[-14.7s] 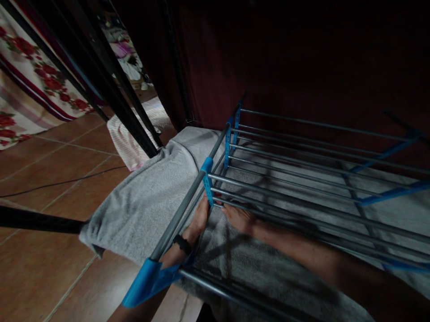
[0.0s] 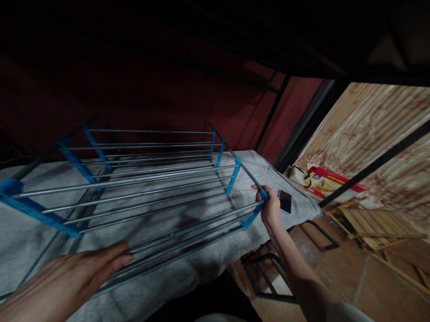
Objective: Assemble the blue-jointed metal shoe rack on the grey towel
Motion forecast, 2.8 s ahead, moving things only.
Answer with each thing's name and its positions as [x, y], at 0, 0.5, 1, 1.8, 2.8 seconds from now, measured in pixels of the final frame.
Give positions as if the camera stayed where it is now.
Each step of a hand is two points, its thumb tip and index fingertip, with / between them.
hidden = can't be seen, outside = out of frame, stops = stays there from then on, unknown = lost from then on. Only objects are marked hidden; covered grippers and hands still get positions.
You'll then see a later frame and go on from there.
metal shoe rack with blue joints: [165, 192] [156, 198] [142, 212] [126, 211] [129, 211]
right hand: [266, 185]/[255, 190] [266, 187]/[257, 193] [215, 230]/[210, 213] [175, 243]/[170, 233] [176, 247]/[172, 235]

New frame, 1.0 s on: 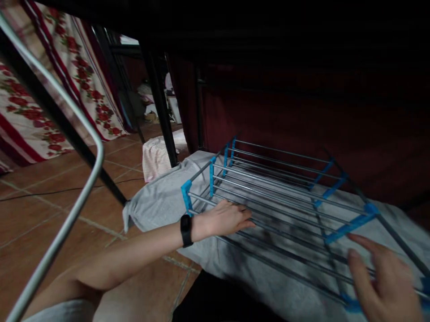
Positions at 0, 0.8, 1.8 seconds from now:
metal shoe rack with blue joints: [269, 201] [261, 195] [263, 196]
left hand: [254, 226]/[245, 222] [191, 173]/[201, 187] [196, 178]/[200, 192]
right hand: [334, 259]/[328, 239] [283, 240]/[277, 229] [286, 243]/[279, 232]

